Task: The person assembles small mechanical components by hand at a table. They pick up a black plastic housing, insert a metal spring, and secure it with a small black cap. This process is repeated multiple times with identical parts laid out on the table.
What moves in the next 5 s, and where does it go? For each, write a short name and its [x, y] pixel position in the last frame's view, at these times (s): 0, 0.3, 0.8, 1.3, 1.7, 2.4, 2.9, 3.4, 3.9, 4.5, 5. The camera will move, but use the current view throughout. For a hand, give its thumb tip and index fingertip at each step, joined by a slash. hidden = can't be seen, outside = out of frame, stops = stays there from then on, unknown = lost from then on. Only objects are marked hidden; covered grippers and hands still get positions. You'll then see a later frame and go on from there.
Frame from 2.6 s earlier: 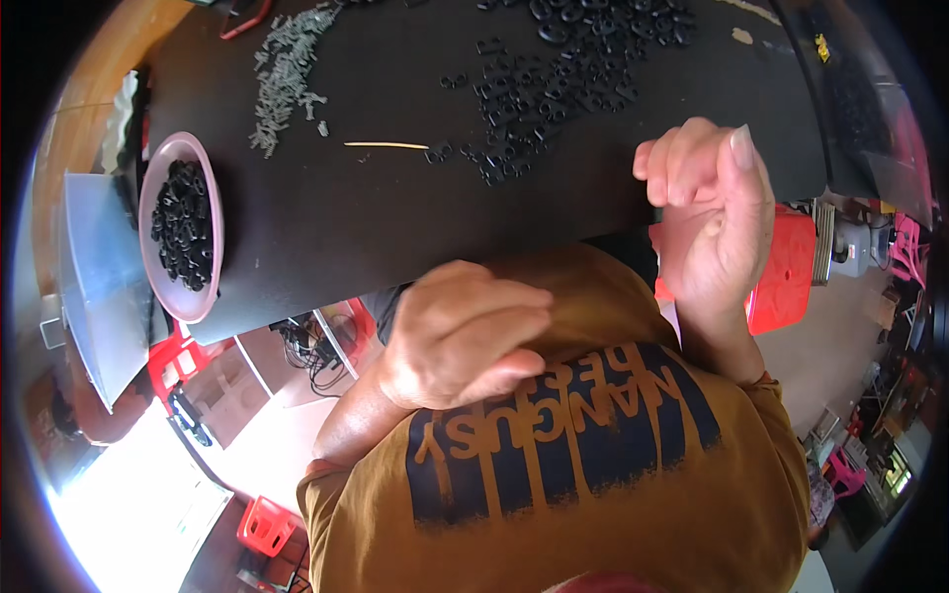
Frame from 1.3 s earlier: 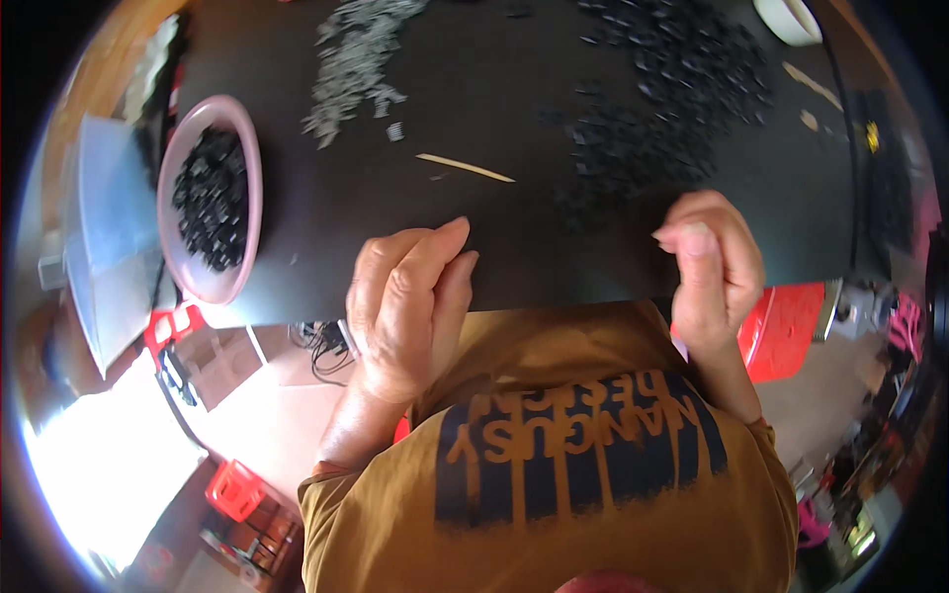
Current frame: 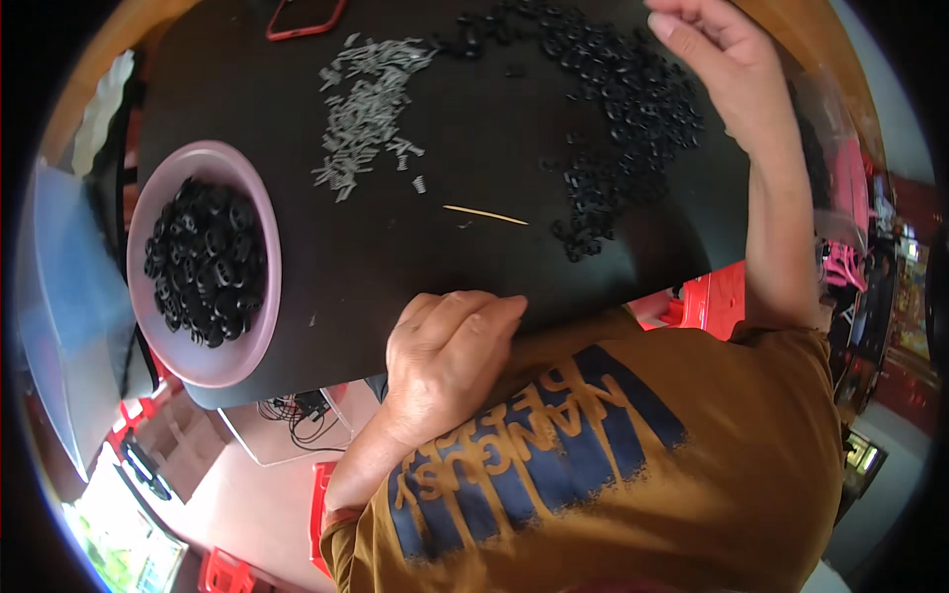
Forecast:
black oval cord-lock housing: hidden hidden hidden [637, 105] [621, 187] hidden hidden hidden hidden hidden hidden
small metal spring: hidden hidden hidden hidden hidden [416, 185] [408, 197] [422, 185] [440, 215] [447, 252] [473, 197]
left hand: [498, 322]/[513, 304] [487, 312]/[502, 295] [477, 287]/[483, 271] [471, 291]/[477, 275] [486, 297]/[488, 275] [477, 299]/[479, 275] [473, 296]/[482, 278] [400, 250]/[398, 216] [421, 218]/[419, 205] [429, 266]/[432, 254] [457, 199]/[456, 195]
right hand: [660, 27]/[653, 12] [633, 105]/[627, 87] [605, 100]/[594, 84] [613, 108]/[609, 103] [633, 207]/[632, 197] [439, 172]/[430, 160] [429, 189]/[432, 173] [446, 178]/[446, 188] [445, 211]/[441, 229] [478, 267]/[457, 258] [497, 178]/[497, 176]

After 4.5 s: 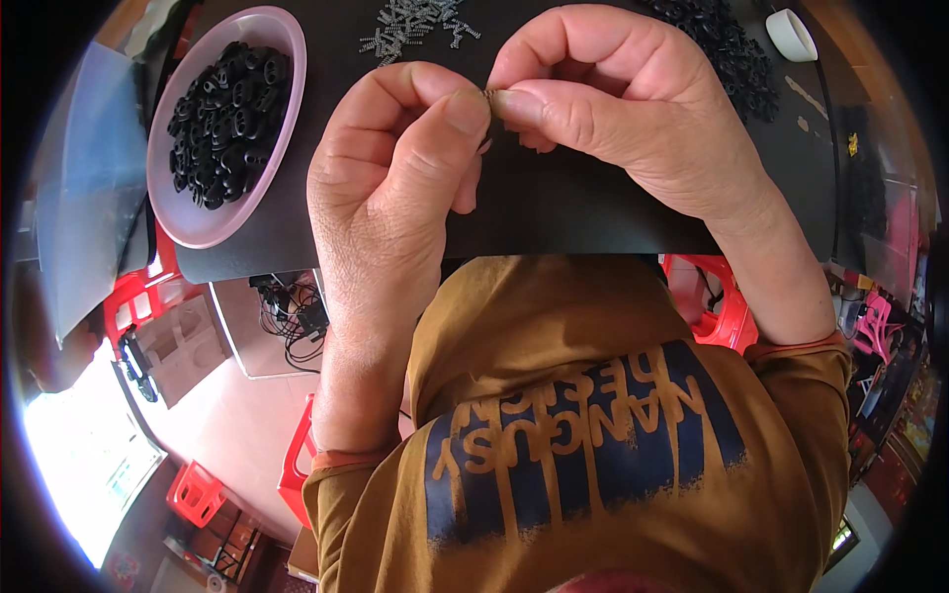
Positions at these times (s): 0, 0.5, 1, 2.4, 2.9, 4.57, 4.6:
small metal spring: [488, 95] [529, 65] [539, 66] hidden hidden hidden hidden
small metal spring: hidden [526, 32] [558, 57] stops
left hand: [462, 97]/[469, 99] [510, 49]/[510, 61] [519, 59]/[514, 59] [487, 154]/[476, 135] [482, 156]/[471, 137] [481, 160]/[479, 142] [480, 160]/[478, 142]
right hand: [521, 108]/[498, 102] [559, 41]/[559, 43] [588, 50]/[573, 67] [451, 3]/outside outside outside outside

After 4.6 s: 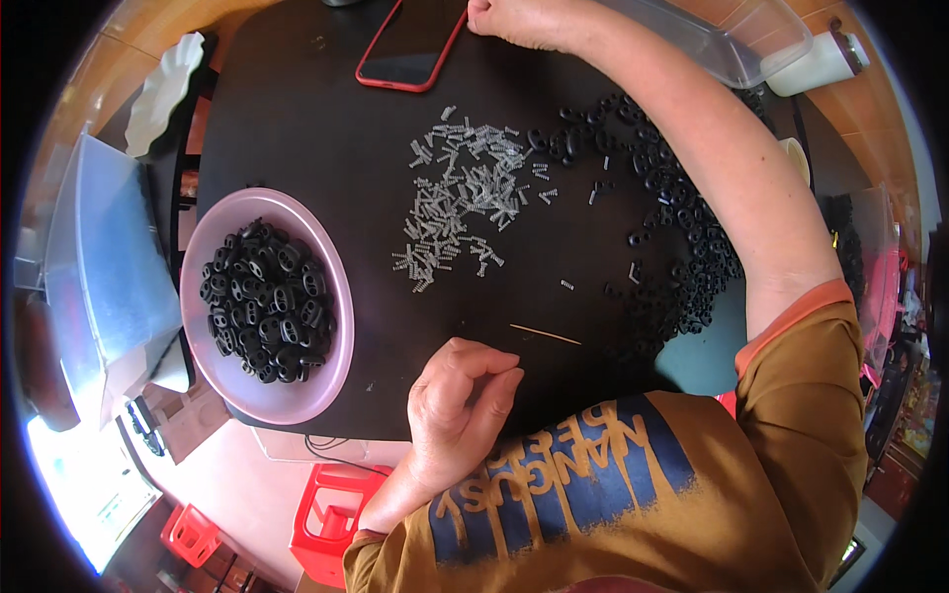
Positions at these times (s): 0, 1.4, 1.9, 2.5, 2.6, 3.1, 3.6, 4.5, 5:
black oval cord-lock housing: hidden hidden hidden hidden hidden hidden hidden [682, 347] [650, 397]
small black plunger cap: hidden [631, 382] [629, 395] [618, 398] [617, 398] [608, 401] [583, 392] [600, 395] [615, 395]
small metal spring: hidden [650, 385] [643, 399] hidden hidden hidden [593, 389] [614, 392] [628, 396]
left hand: [505, 372]/[504, 366] [625, 392]/[618, 359] [616, 406]/[617, 383] [595, 406]/[613, 400] [592, 408]/[607, 396] [601, 412]/[599, 390] [582, 406]/[577, 374] [594, 403]/[594, 368] [605, 403]/[608, 375]
right hand: [480, 22]/[492, 28] [664, 386]/[677, 344] [656, 395]/[665, 365] [639, 401]/[638, 392] [635, 400]/[636, 388] [629, 413]/[631, 397] [679, 323]/[684, 303] [698, 355]/[677, 322] [672, 402]/[653, 369]

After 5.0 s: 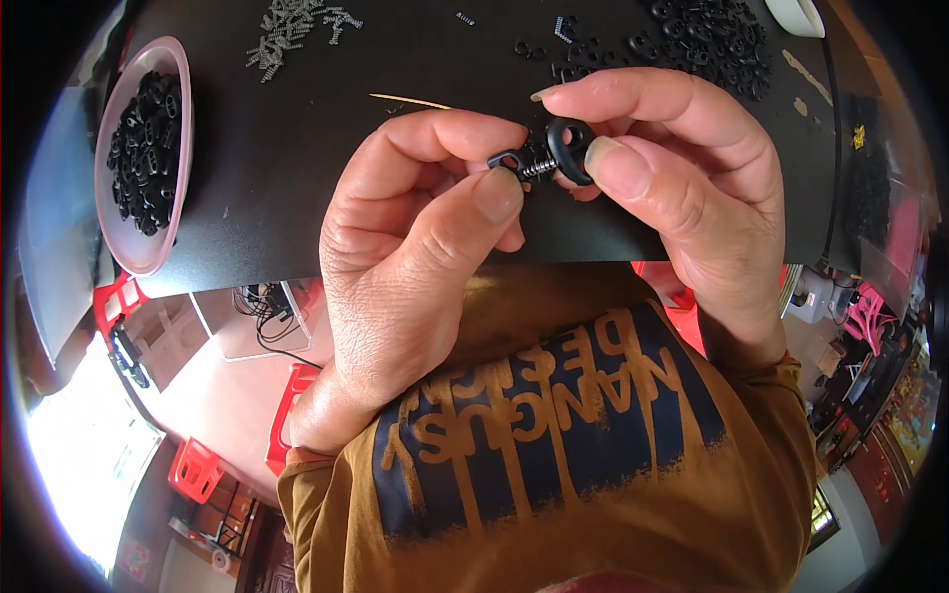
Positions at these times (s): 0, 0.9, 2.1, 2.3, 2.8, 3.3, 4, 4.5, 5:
black oval cord-lock housing: [571, 150] [535, 167] [514, 172] [520, 186] [515, 207] [489, 212] [469, 215] [403, 204] hidden
small black plunger cap: [512, 165] [503, 171] [504, 204] hidden hidden hidden hidden hidden hidden
small metal spring: [538, 169] hidden [516, 166] hidden hidden hidden hidden hidden hidden
left hand: [487, 174]/[495, 130] [489, 192]/[487, 143] [489, 268]/[482, 150] [490, 262]/[480, 153] [498, 247]/[482, 178] [457, 260]/[434, 183] [429, 275]/[417, 171] [366, 230]/[368, 177] [210, 219]/[190, 184]
right hand: [622, 161]/[569, 94] [569, 175]/[530, 122] [531, 255]/[479, 112] [537, 263]/[482, 114] [534, 265]/[484, 160] [502, 265]/[474, 161] [487, 282]/[460, 168] [478, 260]/[457, 185] [515, 228]/[489, 188]

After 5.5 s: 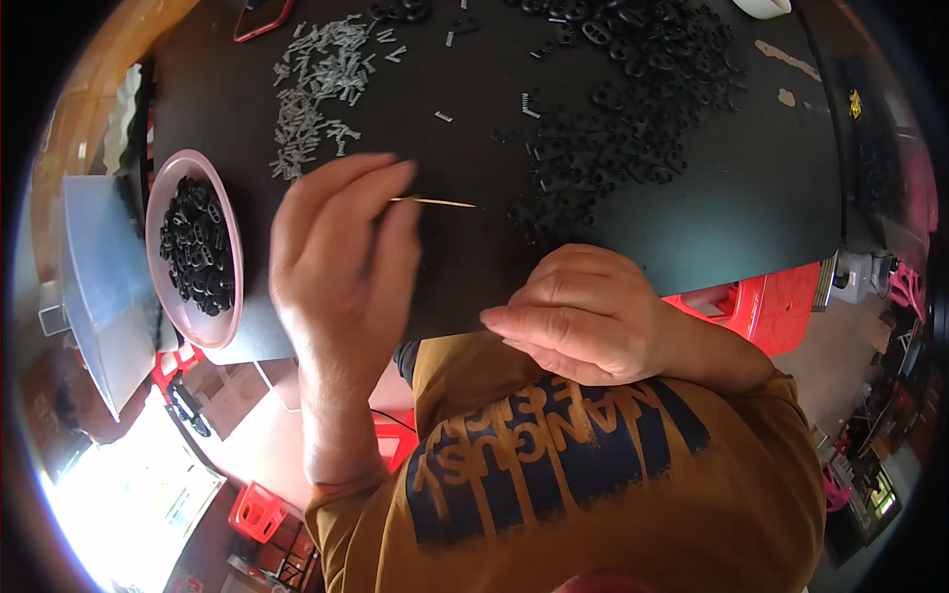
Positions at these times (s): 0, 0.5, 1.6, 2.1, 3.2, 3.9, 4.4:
small black plunger cap: hidden hidden [387, 258] [410, 254] [476, 256] [485, 267] [483, 267]
small metal spring: [525, 104] [525, 104] [525, 104] [514, 100] hidden [513, 258] [509, 270]
left hand: [397, 207]/[398, 171] [519, 109]/[529, 81] [381, 270]/[367, 251] [398, 266]/[391, 250] [461, 276]/[461, 235] [469, 286]/[470, 237] [469, 286]/[470, 249]
right hand: [518, 339]/[499, 320] [514, 356]/[499, 328] [548, 91]/[540, 76] [537, 98]/[541, 90] [523, 247]/[511, 201] [525, 274]/[515, 235] [528, 279]/[509, 240]

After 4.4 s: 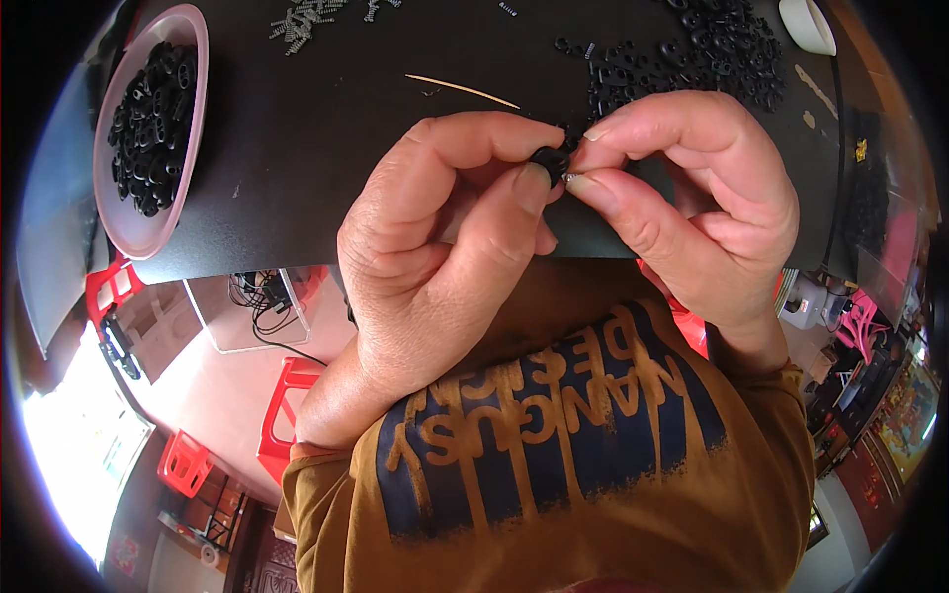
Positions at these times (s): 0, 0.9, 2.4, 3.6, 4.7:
black oval cord-lock housing: hidden hidden [675, 88] [578, 126] [580, 167]
small black plunger cap: [549, 162] [527, 182] [520, 166] [557, 152] hidden
small metal spring: [568, 178] hidden [539, 176] hidden hidden
left hand: [527, 180]/[534, 139] [508, 208]/[517, 171] [495, 170]/[513, 117] [536, 176]/[534, 101] [559, 242]/[556, 141]
right hand: [597, 190]/[604, 131] [567, 194]/[563, 155] [713, 87]/[661, 65] [618, 158]/[588, 98] [614, 210]/[566, 120]

